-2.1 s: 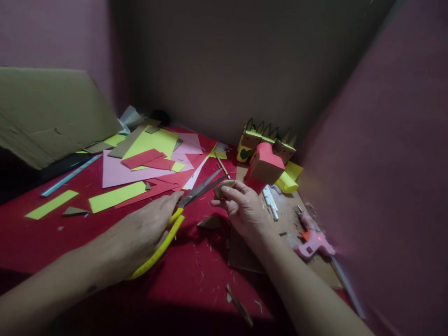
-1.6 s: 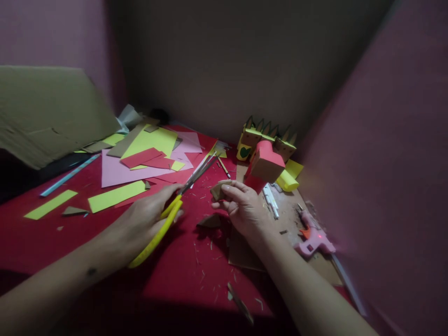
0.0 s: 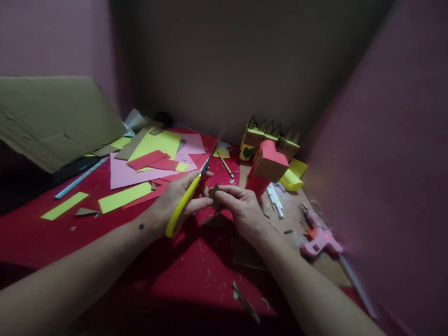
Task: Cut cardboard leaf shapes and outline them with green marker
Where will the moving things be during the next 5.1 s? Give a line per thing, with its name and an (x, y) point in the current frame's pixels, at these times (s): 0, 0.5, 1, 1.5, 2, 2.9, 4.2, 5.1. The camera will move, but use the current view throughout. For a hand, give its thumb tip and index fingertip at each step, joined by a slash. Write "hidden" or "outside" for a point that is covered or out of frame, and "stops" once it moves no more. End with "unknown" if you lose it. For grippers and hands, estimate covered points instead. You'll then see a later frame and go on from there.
red and yellow handled scissors: (199, 177) (198, 177) (193, 172) (197, 177) (183, 170) hidden (171, 190) (171, 190)
small brown cardboard leaf: (215, 195) (215, 195) (223, 205) (221, 210) (210, 199) (225, 192) (226, 188) (224, 187)
small brown cardboard leaf: (217, 221) (217, 221) (217, 221) (217, 221) (217, 221) (217, 221) (210, 196) (217, 187)
left hand: (220, 200)/(211, 179) (218, 202)/(212, 180) (216, 198)/(209, 178) (219, 200)/(218, 178) (206, 182)/(200, 168) unknown
right hand: (212, 193)/(210, 193) (212, 192)/(211, 194) (218, 193)/(217, 204) (212, 200)/(210, 216) (208, 203)/(210, 201) (222, 193)/(227, 194) (226, 185)/(229, 186) (221, 184)/(225, 185)

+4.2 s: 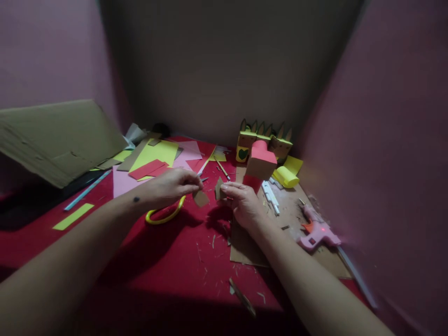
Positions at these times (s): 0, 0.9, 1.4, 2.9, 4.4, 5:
small brown cardboard leaf: (219, 189) (217, 189) (212, 195) (210, 194) (213, 192) (216, 188)
small brown cardboard leaf: (201, 198) (207, 189) (208, 194) (207, 193) (211, 191) (215, 188)
left hand: (203, 191)/(199, 196) (206, 184)/(199, 190) (208, 187)/(205, 194) (212, 195)/(198, 199) (212, 197)/(204, 199) (213, 199)/(210, 193)
right hand: (218, 187)/(222, 188) (214, 187)/(219, 187) (208, 192)/(211, 192) (203, 204)/(211, 187) (199, 200)/(207, 197) (207, 198)/(215, 195)

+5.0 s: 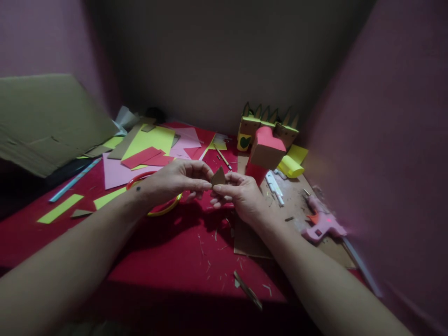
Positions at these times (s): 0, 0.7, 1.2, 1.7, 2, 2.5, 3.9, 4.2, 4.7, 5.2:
left hand: (214, 189)/(211, 183) (215, 185)/(209, 185) (215, 181)/(209, 183) (217, 184)/(209, 187) (218, 187)/(210, 188) (217, 184)/(217, 182) (214, 188)/(215, 178) (210, 190)/(214, 176) (217, 189)/(226, 172) (215, 180)/(213, 185)
right hand: (208, 188)/(217, 185) (202, 192)/(214, 183) (222, 188)/(215, 180) (208, 185)/(215, 176) (209, 188)/(214, 179) (209, 190)/(210, 170) (208, 189)/(206, 191) (214, 178)/(211, 185) (223, 174)/(215, 180) (214, 176)/(214, 182)

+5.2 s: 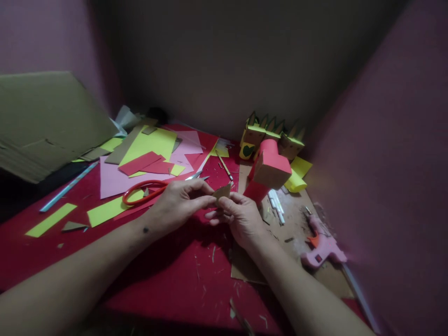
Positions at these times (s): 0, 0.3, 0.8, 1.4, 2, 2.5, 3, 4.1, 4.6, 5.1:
small brown cardboard leaf: (224, 192) (225, 192) (221, 196) (217, 194) (215, 201) (214, 198) (213, 203) stops
small brown cardboard leaf: (221, 192) (209, 184) (217, 198) (216, 194) (214, 201) (214, 198) (212, 203) stops
left hand: (217, 198)/(214, 202) (208, 190)/(201, 193) (214, 204)/(214, 211) (219, 199)/(213, 198) (218, 201)/(213, 202) (214, 201)/(215, 203) (209, 205)/(212, 208) (209, 207)/(212, 211) stops
right hand: (216, 197)/(215, 199) (217, 195)/(218, 197) (213, 197)/(215, 204) (210, 199)/(208, 206) (214, 194)/(203, 207) (216, 202)/(214, 201) (215, 209)/(212, 213) (218, 210)/(215, 212) (218, 210)/(214, 213) (222, 209)/(215, 216)

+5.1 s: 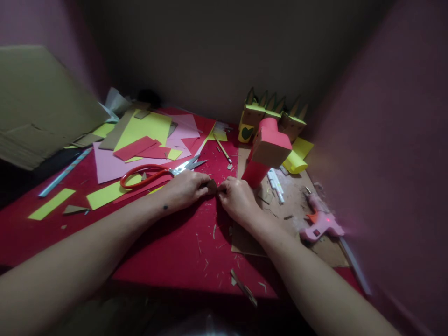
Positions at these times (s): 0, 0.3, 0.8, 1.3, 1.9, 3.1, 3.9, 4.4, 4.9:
small brown cardboard leaf: (212, 187) (211, 186) (212, 189) (214, 185) (218, 185) (220, 180) (219, 178) (217, 182) (220, 182)
small brown cardboard leaf: (211, 187) (211, 186) (212, 189) (213, 185) (217, 185) (219, 179) (218, 177) (216, 181) (219, 181)
left hand: (208, 190)/(212, 194) (209, 190)/(210, 195) (210, 190)/(212, 196) (212, 196)/(205, 198) (225, 180)/(210, 202) (213, 184)/(216, 190) (213, 185)/(210, 196) (219, 189)/(221, 194) (221, 195)/(211, 202)
right hand: (221, 192)/(214, 199) (220, 193)/(214, 199) (212, 192)/(206, 193) (213, 193)/(217, 192) (217, 190)/(221, 190) (211, 187)/(218, 177) (213, 180)/(218, 181) (214, 180)/(213, 188) (212, 184)/(219, 182)

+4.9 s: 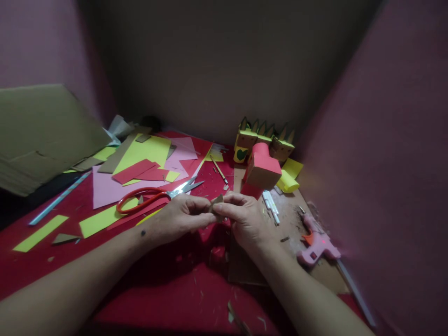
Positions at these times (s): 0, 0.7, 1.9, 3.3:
left hand: (219, 219)/(209, 226) (219, 223)/(203, 229) (218, 218)/(219, 227) unknown
right hand: (210, 208)/(217, 206) (217, 206)/(221, 202) (224, 205)/(224, 208) (216, 197)/(225, 198)

